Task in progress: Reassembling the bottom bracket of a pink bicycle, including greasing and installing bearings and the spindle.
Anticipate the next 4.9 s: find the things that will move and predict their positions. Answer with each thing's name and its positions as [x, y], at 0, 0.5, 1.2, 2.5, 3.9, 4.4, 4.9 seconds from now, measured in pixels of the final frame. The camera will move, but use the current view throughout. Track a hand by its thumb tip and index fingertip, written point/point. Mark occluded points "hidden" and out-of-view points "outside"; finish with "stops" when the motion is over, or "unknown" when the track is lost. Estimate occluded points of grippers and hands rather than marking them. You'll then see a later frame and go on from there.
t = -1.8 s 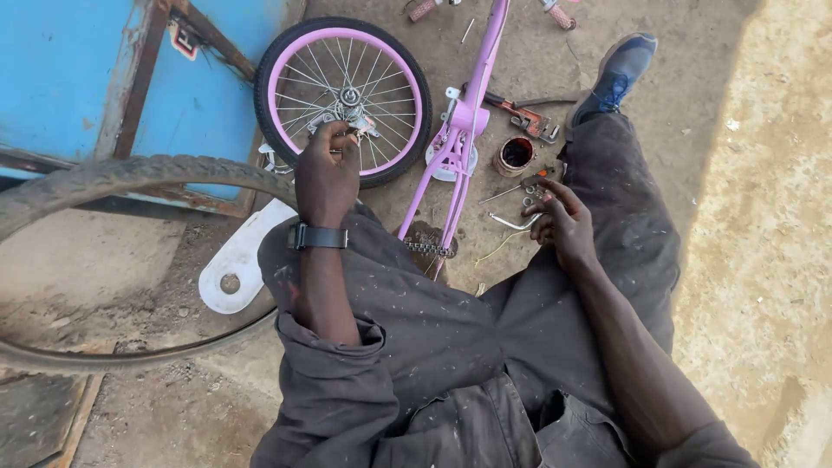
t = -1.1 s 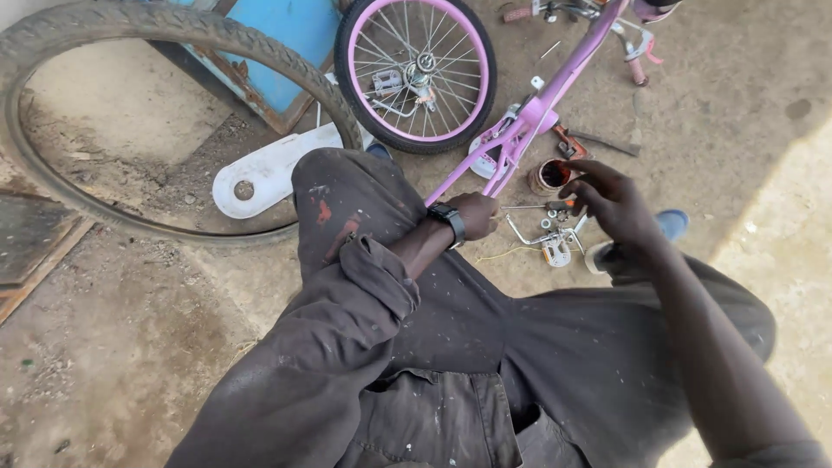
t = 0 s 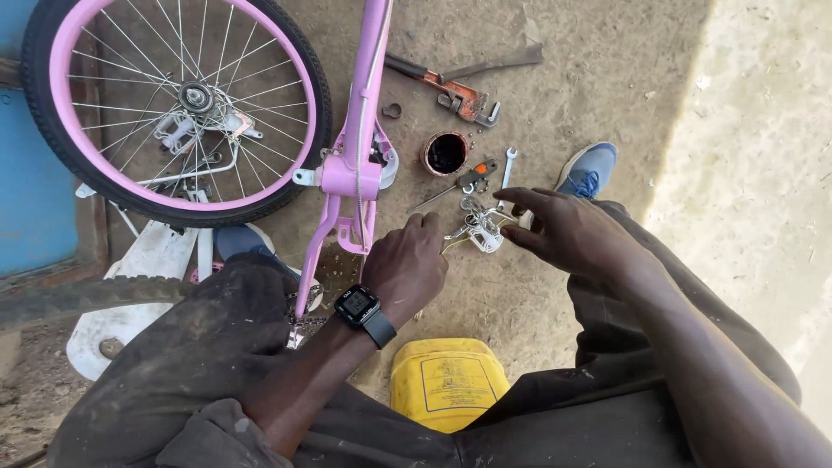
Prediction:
left hand: [432, 258]/[431, 239] [437, 269]/[447, 245] [424, 235]/[432, 207] [451, 230]/[461, 195] unknown
right hand: [512, 233]/[503, 199] [503, 195]/[512, 163] [516, 213]/[514, 181] [518, 209]/[503, 169] outside unknown

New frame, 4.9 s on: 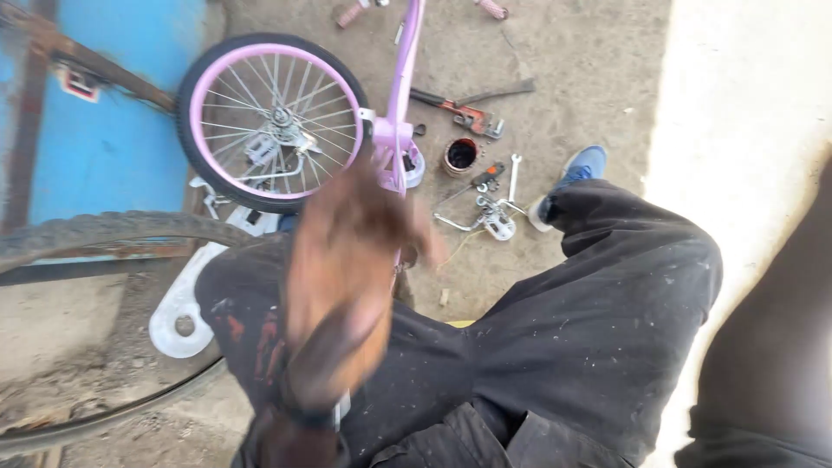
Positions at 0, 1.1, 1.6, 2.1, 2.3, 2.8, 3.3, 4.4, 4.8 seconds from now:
chrome one-piece crank with chainring: [487, 214] [487, 214] [487, 214] [488, 200] [507, 165] [509, 76] [423, 30] [412, 3] outside
caged ball bearing ring: hidden hidden hidden hidden hidden [517, 79] [438, 52] [437, 70] [421, 46]
left hand: [386, 324]/[355, 164] [408, 150]/[417, 144] [431, 197]/[437, 193] [427, 219]/[422, 215] [442, 203]/[433, 184] [461, 115]/[456, 77] [434, 98]/[374, 8] [422, 86]/outside [433, 90]/outside
right hand: outside/[793, 30] [514, 191]/[511, 166] [501, 187]/[506, 162] [506, 185]/[508, 166] [522, 156]/[526, 129] [552, 63]/[561, 9] [469, 37]/outside [471, 82]/[456, 76] [474, 104]/[463, 89]

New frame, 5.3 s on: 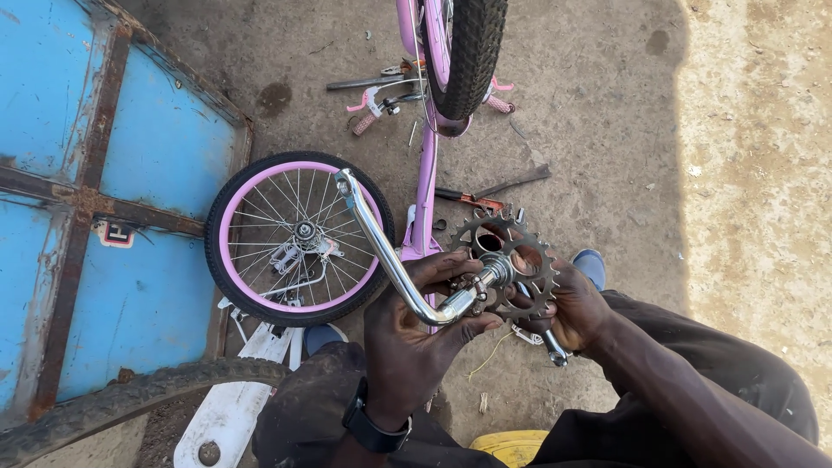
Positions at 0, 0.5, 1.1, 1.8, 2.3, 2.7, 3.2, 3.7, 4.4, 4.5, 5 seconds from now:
chrome one-piece crank with chainring: [487, 274] [554, 291] [528, 321] [527, 330] stops
caged ball bearing ring: [471, 291] [443, 297] [495, 288] [486, 265] [501, 255] [507, 256] [515, 268] [536, 261] [529, 275] [527, 275] [525, 242]
left hand: [495, 330]/[457, 258] [457, 336]/[427, 245] [514, 306]/[482, 238] [501, 292]/[481, 238] [515, 283]/[494, 230] [515, 276]/[501, 232] [495, 248]/[492, 253] [536, 276]/[523, 243] [526, 274]/[516, 270] [521, 270]/[512, 268] [510, 241]/[505, 241]
right hand: [530, 265]/[510, 252] [584, 270]/[561, 196] [538, 304]/[529, 258] [534, 272]/[523, 253] [560, 252]/[557, 195] [531, 264]/[547, 193] [531, 255]/[539, 189] [542, 249]/[565, 172] [533, 261]/[540, 186] [530, 258]/[534, 189] [546, 242]/[558, 169]

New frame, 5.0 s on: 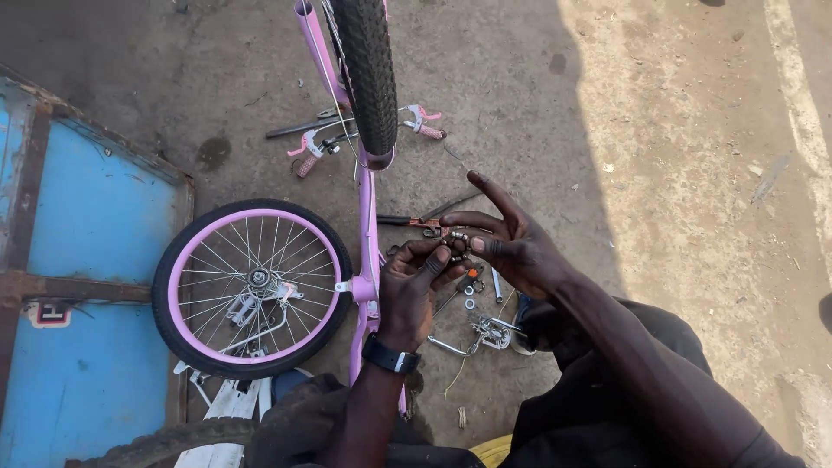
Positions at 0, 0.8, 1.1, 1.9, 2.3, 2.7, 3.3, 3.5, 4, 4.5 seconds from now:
caged ball bearing ring: [455, 246] [457, 251] [457, 257] [445, 257] [446, 256] [451, 263] [448, 265] [448, 263] [439, 259] [438, 261]
left hand: [442, 247]/[438, 248] [447, 250]/[448, 241] [448, 252]/[447, 243] [430, 253]/[431, 254] [437, 253]/[439, 244] [450, 256]/[449, 245] [452, 256]/[452, 258] [454, 255]/[452, 259] [431, 255]/[439, 246] [427, 259]/[432, 241]
right hand: [472, 242]/[472, 175] [469, 245]/[489, 174] [467, 252]/[487, 177] [462, 257]/[474, 192] [461, 260]/[473, 193] [458, 266]/[470, 195] [456, 269]/[461, 201] stops

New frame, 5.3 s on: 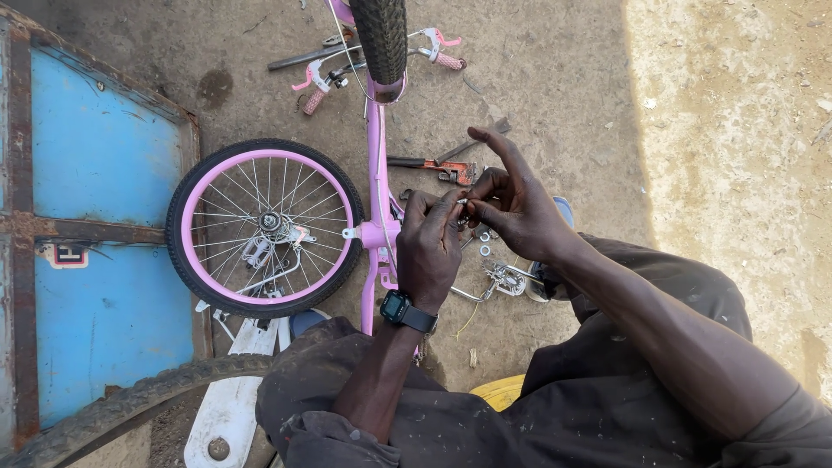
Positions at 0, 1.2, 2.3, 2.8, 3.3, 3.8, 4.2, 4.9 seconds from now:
caged ball bearing ring: [463, 207] [465, 210] [509, 224] [490, 219] [486, 223] [472, 217] [469, 208] [482, 214]
left hand: [455, 205]/[462, 188] [458, 208]/[466, 188] [490, 221]/[499, 208] [473, 218]/[477, 203] [468, 217]/[470, 208] [452, 208]/[458, 199] [446, 207]/[452, 199] [459, 207]/[470, 208]
right hand: [467, 202]/[475, 123] [475, 208]/[471, 133] [533, 226]/[540, 146] [520, 230]/[526, 148] [525, 232]/[533, 151] [521, 227]/[525, 150] [523, 224]/[541, 139] [527, 221]/[516, 162]

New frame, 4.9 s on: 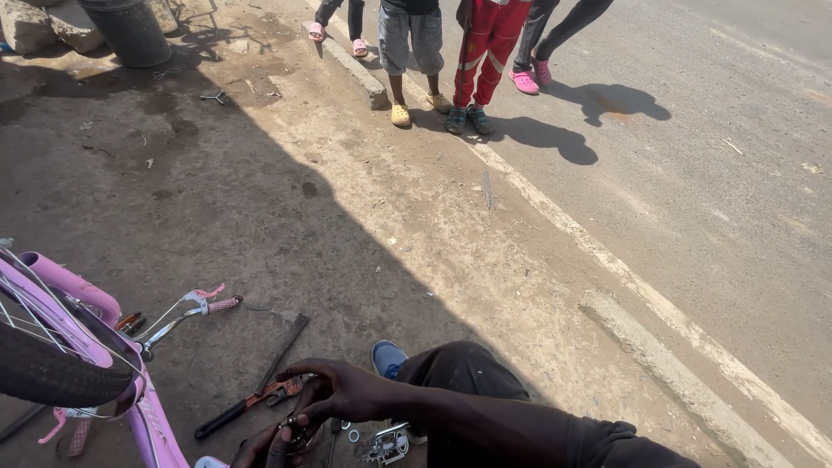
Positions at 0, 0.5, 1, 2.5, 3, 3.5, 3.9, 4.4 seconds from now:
right hand: [303, 419]/[280, 378] [303, 415]/[275, 383] [303, 423]/[275, 377] [312, 414]/[288, 369] [305, 431]/[297, 373] [294, 423]/[280, 379] stops

